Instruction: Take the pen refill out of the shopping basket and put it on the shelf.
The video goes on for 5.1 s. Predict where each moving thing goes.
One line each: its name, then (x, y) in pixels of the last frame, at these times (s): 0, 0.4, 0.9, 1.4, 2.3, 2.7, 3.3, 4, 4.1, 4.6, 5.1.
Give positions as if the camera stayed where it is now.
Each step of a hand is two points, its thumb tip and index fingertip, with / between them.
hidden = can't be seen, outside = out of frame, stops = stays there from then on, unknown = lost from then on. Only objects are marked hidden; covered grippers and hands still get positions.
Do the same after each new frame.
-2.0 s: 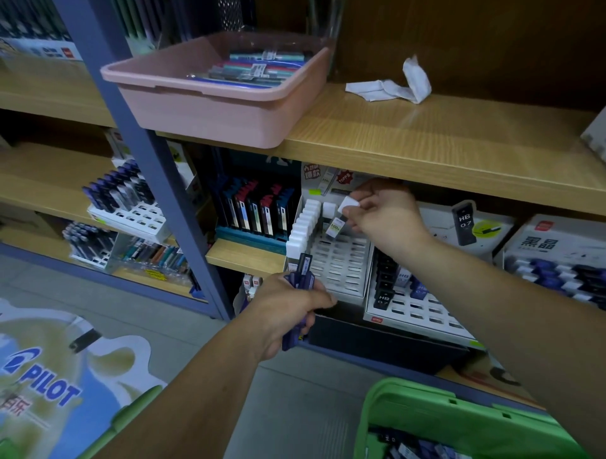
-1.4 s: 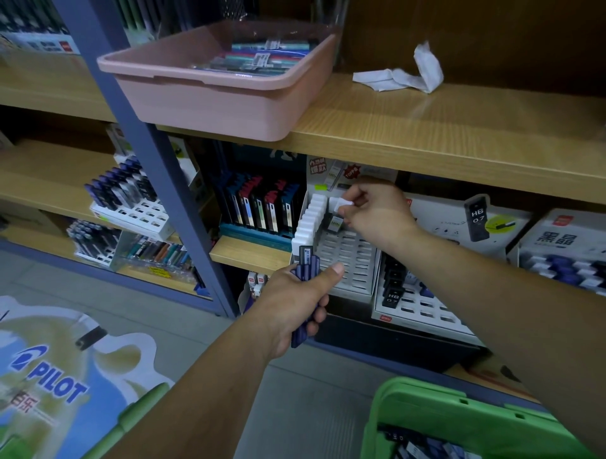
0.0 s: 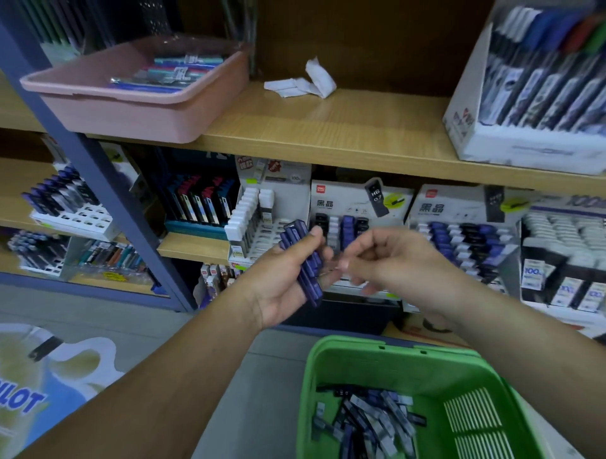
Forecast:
bunch of mostly blue refill cases: (303, 260) (349, 252) (332, 236) (371, 263) (415, 255) (438, 265) (416, 270) (419, 264) (424, 264) (462, 270) (455, 290)
blue refill case: hidden hidden (399, 272) (426, 270) (551, 279) (546, 273) (508, 265) (501, 263) (512, 268) hidden hidden
blue refill case: hidden hidden (391, 281) (423, 283) (474, 266) (501, 275) (468, 275) (475, 273) (477, 273) (543, 265) (515, 273)
left hand: (323, 232)/(331, 244) (364, 220)/(383, 238) (354, 227)/(354, 239) (409, 265)/(402, 269) (451, 259)/(446, 259) (477, 270)/(472, 270) (448, 283)/(444, 271) (453, 281)/(447, 269) (457, 280)/(453, 267) (496, 275)/(479, 285) (485, 302)/(475, 300)
right hand: (340, 265)/(347, 260) (372, 284)/(367, 281) (423, 290)/(418, 272) (446, 283)/(433, 266) (565, 283)/(556, 274) (570, 264)/(561, 262) (519, 263)/(524, 262) (514, 255)/(504, 239) (515, 250)/(505, 241) (527, 279)/(545, 271) (516, 272)/(512, 257)

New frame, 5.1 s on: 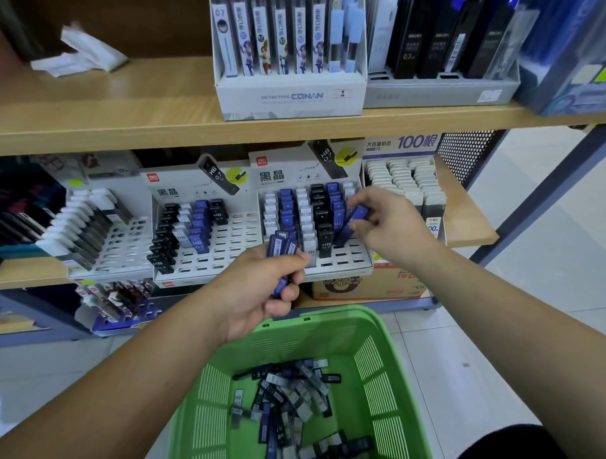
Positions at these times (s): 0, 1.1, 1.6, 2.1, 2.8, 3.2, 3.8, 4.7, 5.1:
bunch of mostly blue refill cases: (281, 257) (268, 245) (224, 244) (141, 254) hidden hidden hidden hidden hidden
blue refill case: hidden (290, 247) (250, 264) (201, 242) (198, 246) (198, 247) (194, 248) (187, 250) hidden
blue refill case: hidden hidden hidden hidden (158, 261) (154, 265) (162, 254) (201, 251) (197, 253)
black refill case: hidden hidden hidden hidden (129, 255) (122, 257) (124, 248) (156, 253) (167, 249)
left hand: (308, 263)/(304, 263) (282, 253)/(291, 252) (243, 254)/(249, 259) (159, 248)/(158, 267) (144, 262)/(143, 267) (135, 258)/(132, 271) (131, 250)/(140, 259) (136, 246)/(164, 262) (143, 264)/(153, 253)
right hand: (356, 224)/(349, 211) (345, 230)/(338, 217) (258, 263)/(257, 254) (200, 248)/(205, 246) (205, 250)/(206, 256) (200, 258)/(207, 255) (187, 248)/(169, 239) (204, 256)/(201, 251) (203, 256)/(200, 254)

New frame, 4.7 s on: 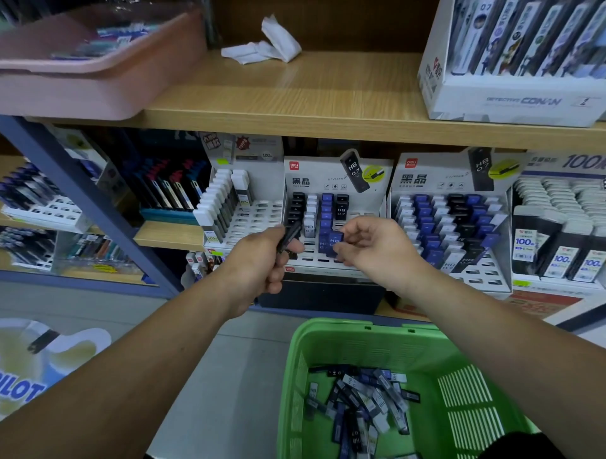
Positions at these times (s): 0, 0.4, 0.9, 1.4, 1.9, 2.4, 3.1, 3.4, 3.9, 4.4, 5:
blue refill case: (334, 243) (328, 245) (326, 248) stops
black refill case: (289, 238) (298, 236) (293, 242) (308, 243) (356, 207) (342, 212) stops
left hand: (283, 229)/(301, 249) (284, 247)/(294, 238) (279, 245)/(273, 235) (302, 232)/(301, 216) (299, 244)/(302, 237) (296, 252)/(299, 247) (308, 267)/(308, 260) (357, 350)/(362, 342) (351, 432)/(341, 393) (361, 428)/(347, 362) (371, 429)/(330, 385)
right hand: (337, 249)/(339, 244) (333, 249)/(335, 246) (330, 253)/(335, 255) (328, 243)/(328, 230) (356, 214)/(349, 204) (350, 208)/(344, 205) (349, 244)/(347, 231) (391, 400)/(396, 391) (394, 407)/(397, 394) (374, 407)/(389, 376) (373, 409)/(389, 398)

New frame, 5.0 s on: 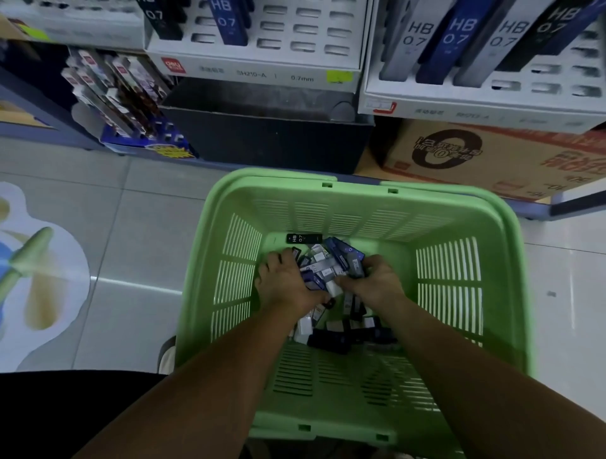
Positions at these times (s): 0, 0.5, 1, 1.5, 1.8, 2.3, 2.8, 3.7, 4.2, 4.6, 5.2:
bunch of blue and black refill cases: (308, 273) (308, 270) (307, 264) (299, 286) (293, 278) (358, 320) hidden outside outside outside outside
black refill case: hidden hidden (385, 311) (392, 317) (397, 318) (555, 254) hidden outside outside outside outside
translucent grey refill case: hidden hidden (373, 255) (375, 251) (376, 247) hidden (562, 45) hidden outside outside hidden
left hand: (328, 297)/(289, 252) (329, 282)/(297, 264) (324, 273)/(315, 264) (313, 255)/(313, 264) (307, 273)/(309, 271) (536, 371)/(427, 336) unknown
right hand: (334, 279)/(355, 268) (343, 281)/(350, 271) (370, 284)/(367, 269) (352, 236)/(375, 277) (364, 209)/(377, 271) unknown

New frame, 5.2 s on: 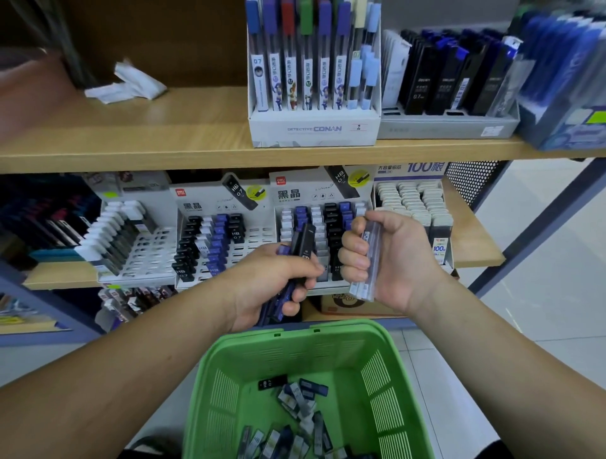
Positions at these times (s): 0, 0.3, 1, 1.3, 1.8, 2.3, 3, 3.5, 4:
bunch of blue and black refill cases: (291, 273) (306, 289) (319, 275) (315, 254) (277, 254) (296, 267) (288, 259) (299, 250) (290, 254)
translucent grey refill case: (370, 260) (364, 252) (372, 261) (372, 268) (378, 260) (363, 252) (329, 262) (341, 242) (382, 237)
translucent grey refill case: (361, 262) (356, 254) (349, 234) (352, 222) (304, 215) (330, 228) (317, 218) (328, 203) (332, 233)
black refill case: hidden hidden hidden hidden (320, 329) (340, 436) stops
left hand: (321, 271)/(319, 271) (347, 264)/(332, 274) (357, 258)/(351, 267) (352, 244)/(340, 248) (303, 236)/(296, 241) (326, 251)/(322, 255) (317, 245)/(314, 245) (325, 228)/(319, 230) (314, 237)/(314, 250)
right hand: (362, 218)/(364, 232) (375, 198)/(369, 225) (388, 217)/(373, 235) (372, 252)/(376, 264) (370, 252)/(377, 258) (373, 241)/(376, 225) (334, 291)/(340, 277) (339, 266)/(340, 268) (392, 227)/(405, 222)

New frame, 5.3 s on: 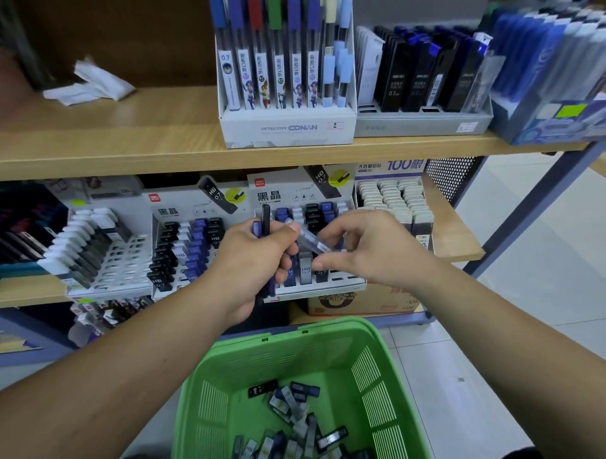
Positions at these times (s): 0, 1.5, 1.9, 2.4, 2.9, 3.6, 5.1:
bunch of blue and black refill cases: (265, 251) (292, 267) (287, 274) (220, 305) (111, 300) (142, 283) (85, 255)
translucent grey refill case: (309, 240) (350, 235) hidden hidden hidden hidden hidden
black refill case: hidden hidden hidden (245, 285) (167, 271) (200, 246) hidden
blue refill case: hidden (301, 271) (300, 272) hidden hidden hidden (144, 248)
left hand: (293, 227)/(292, 240) (315, 232)/(329, 237) (325, 281)/(333, 274) (261, 311)/(263, 309) (154, 252)/(145, 272) (173, 257)/(175, 256) (121, 247)/(129, 245)
right hand: (316, 263)/(320, 244) (356, 238)/(353, 228) (324, 212)/(315, 206) (247, 266)/(251, 263) (183, 277)/(186, 264) (204, 249)/(202, 245) (165, 255)/(166, 252)

